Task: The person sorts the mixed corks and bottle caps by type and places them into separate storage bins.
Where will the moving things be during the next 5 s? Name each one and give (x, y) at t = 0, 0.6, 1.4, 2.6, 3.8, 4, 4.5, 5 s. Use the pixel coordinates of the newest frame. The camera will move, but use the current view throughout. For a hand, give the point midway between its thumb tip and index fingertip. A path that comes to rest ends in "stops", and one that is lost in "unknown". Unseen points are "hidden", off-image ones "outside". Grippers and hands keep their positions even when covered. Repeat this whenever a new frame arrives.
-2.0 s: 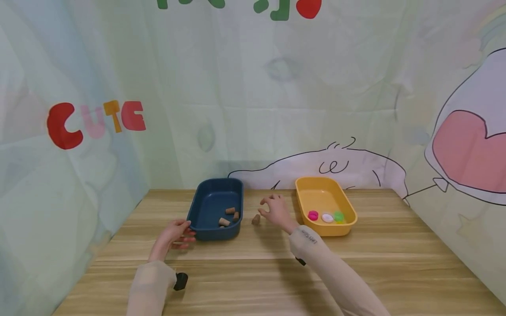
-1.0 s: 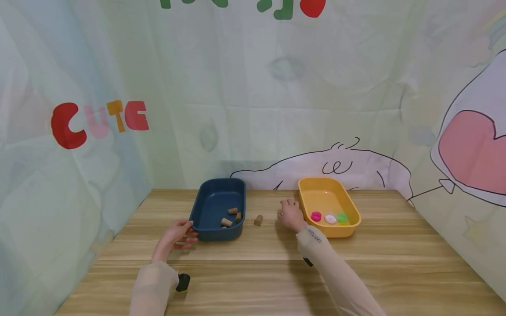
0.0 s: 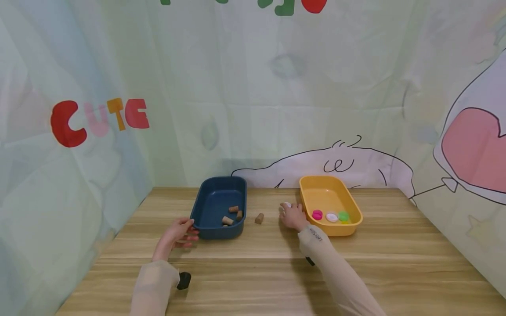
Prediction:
white bottle cap: (286, 205) (286, 206) (283, 203) (281, 195) (307, 189) (313, 188) (324, 187) (320, 200)
right hand: (270, 208) (270, 211) (267, 210) (266, 202) (292, 193) (298, 193) (309, 192) (315, 196)

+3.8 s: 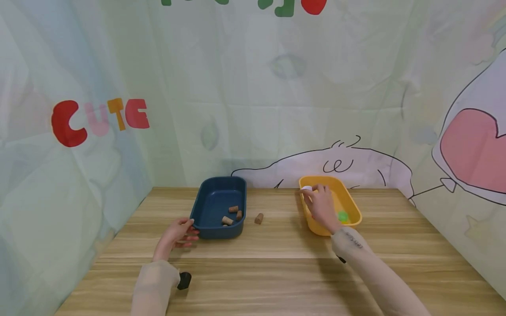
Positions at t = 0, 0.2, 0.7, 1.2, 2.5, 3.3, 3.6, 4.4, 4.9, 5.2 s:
white bottle cap: (307, 189) (313, 188) (323, 187) (320, 200) stops
right hand: (292, 193) (298, 193) (309, 192) (314, 196) (304, 197) (292, 201) (283, 203) (263, 211) (257, 217) (254, 217)

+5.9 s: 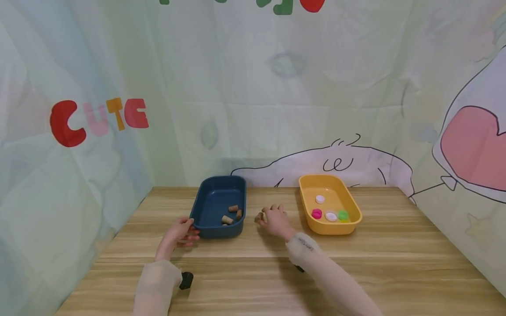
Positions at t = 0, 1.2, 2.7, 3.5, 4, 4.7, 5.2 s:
brown cork: (259, 217) (259, 217) (263, 217) (260, 212) (258, 205) (250, 199) (240, 197)
right hand: (252, 216) (250, 218) (255, 217) (252, 213) (250, 206) (241, 201) (233, 197)

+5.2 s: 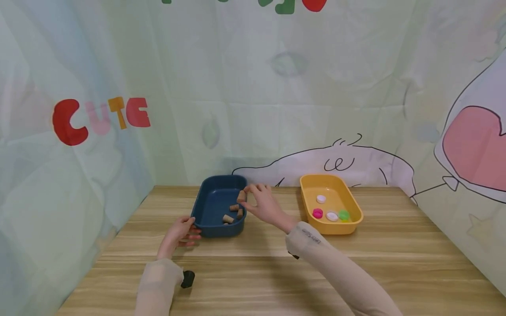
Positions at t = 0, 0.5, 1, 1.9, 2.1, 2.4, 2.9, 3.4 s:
brown cork: (241, 197) (233, 194) (228, 188) (231, 218) stops
right hand: (234, 197) (225, 194) (221, 189) (224, 194) (226, 195) (227, 196) (233, 208) (243, 214)

